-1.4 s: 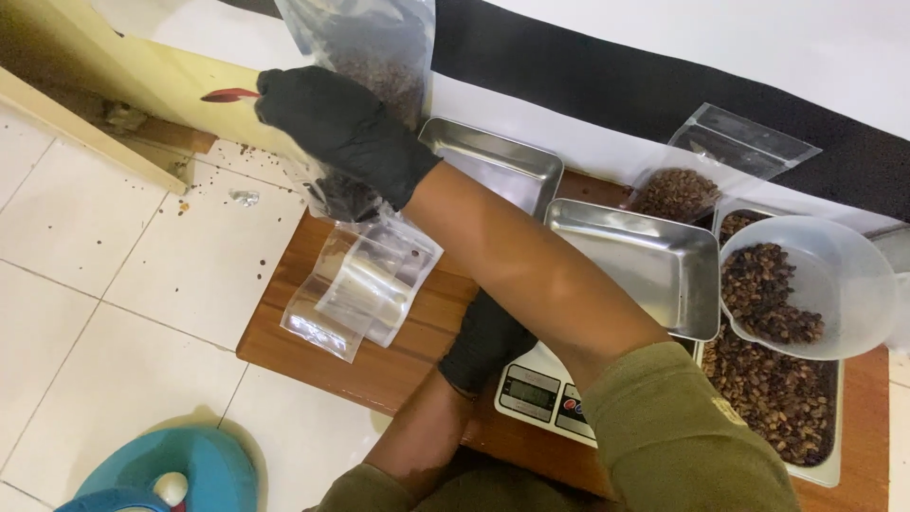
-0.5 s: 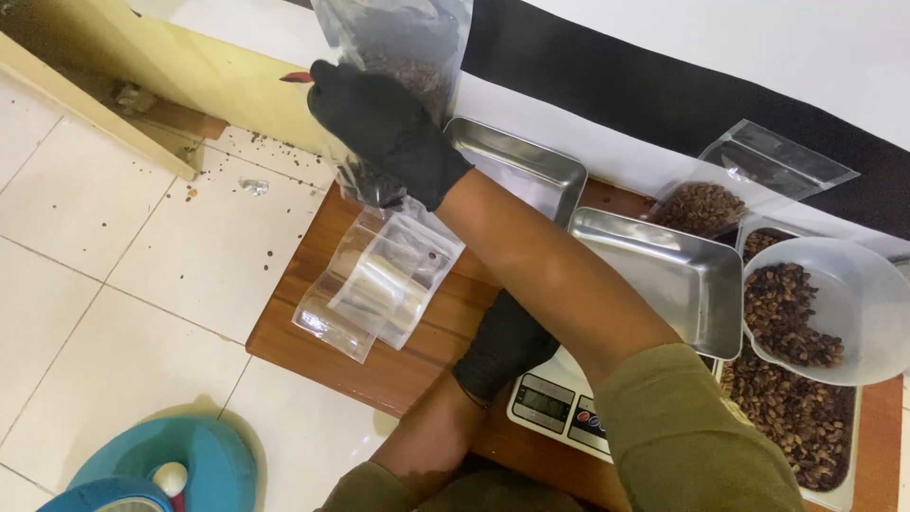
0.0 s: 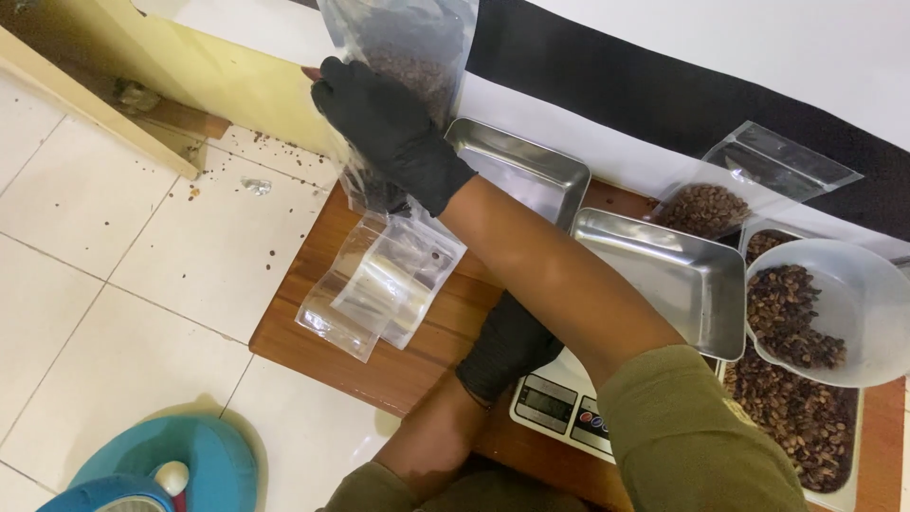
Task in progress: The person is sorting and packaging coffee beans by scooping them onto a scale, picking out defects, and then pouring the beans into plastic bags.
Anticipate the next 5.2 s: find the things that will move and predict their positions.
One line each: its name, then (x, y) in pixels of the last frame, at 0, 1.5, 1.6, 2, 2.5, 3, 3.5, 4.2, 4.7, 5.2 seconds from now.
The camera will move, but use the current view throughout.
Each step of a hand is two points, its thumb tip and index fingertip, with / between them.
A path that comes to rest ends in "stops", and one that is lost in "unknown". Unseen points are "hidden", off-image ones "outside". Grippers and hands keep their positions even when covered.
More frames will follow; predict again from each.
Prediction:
red plastic spoon: (311, 73) (851, 92) outside outside outside (778, 148) (496, 150) (370, 296) (400, 298) (409, 288)
clear pouch of brown beans: (732, 192) (753, 174) (785, 158) (888, 227) (900, 200) (662, 252) (402, 242) (264, 224) (347, 169) (369, 163)
clear pouch of dark beans: (364, 176) (396, 140) stops
empty steel tray: hidden (667, 274) (671, 267) (679, 236) (664, 240) (672, 243) stops
stack of empty clear bags: (385, 283) (385, 283) (385, 283) (385, 283) (385, 283) (385, 283) (385, 283) (397, 274) (411, 282) (422, 270)
right hand: (323, 85)/(321, 80) (845, 132)/(839, 137) outside outside outside (753, 219)/(764, 219) (497, 252)/(498, 219) (386, 360)/(390, 315) (425, 347)/(416, 314) (437, 307)/(430, 299)

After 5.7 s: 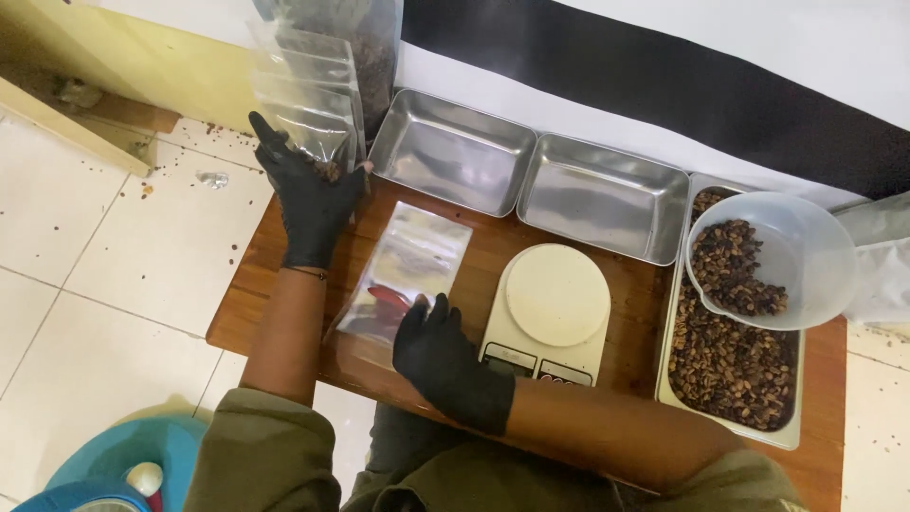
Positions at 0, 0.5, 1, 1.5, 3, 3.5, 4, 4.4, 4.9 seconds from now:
red plastic spoon: (392, 299) (405, 304) (411, 297) (512, 310) (904, 296) (700, 287) (720, 289) (675, 299) (682, 296)
clear pouch of brown beans: (313, 144) (299, 147) (296, 157) (304, 166) stops
stack of empty clear bags: (405, 279) (409, 288) (415, 291) (416, 295) (437, 287) stops
translucent plastic bowl with beans: (771, 259) (771, 259) (771, 259) (771, 259) (774, 265) (592, 303) (603, 297) (576, 314) (569, 303)
left hand: (368, 159)/(257, 110) (364, 156)/(252, 121) (334, 180)/(233, 153) (397, 316)/(366, 246) (486, 369)/(490, 334) (521, 336)/(520, 290) (557, 355)/(548, 263) (551, 395)/(521, 276) (536, 372)/(527, 283)
right hand: (411, 316)/(423, 299) (430, 322)/(429, 310) (452, 324)/(437, 308) (497, 383)/(508, 327) (851, 315)/(865, 317) (668, 306)/(677, 308) (683, 299)/(691, 305) (649, 310)/(652, 314) (671, 315)/(673, 293)

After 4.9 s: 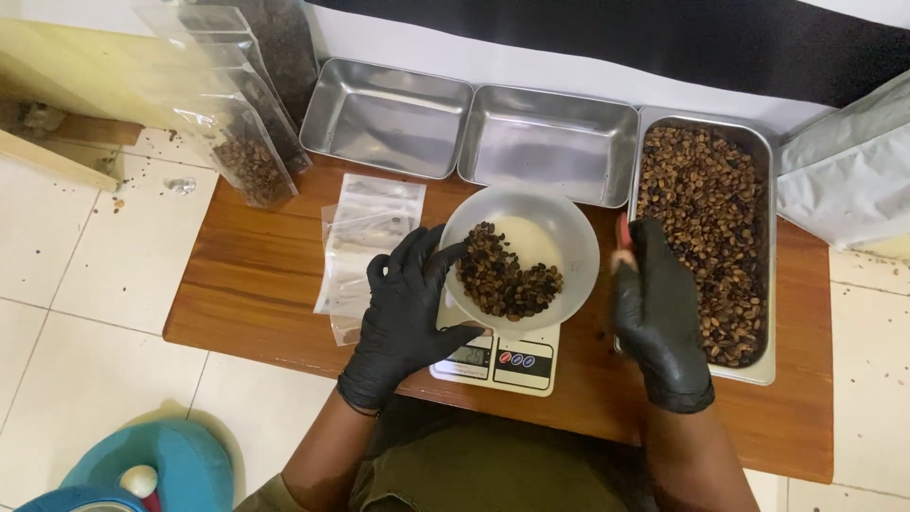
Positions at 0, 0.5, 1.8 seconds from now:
red plastic spoon: (624, 233) (546, 233) (513, 259)
left hand: (486, 331)/(465, 241) (387, 227)/(390, 218) (406, 173)/(387, 216)
right hand: (612, 254)/(618, 232) (570, 233)/(570, 226) (549, 259)/(533, 242)

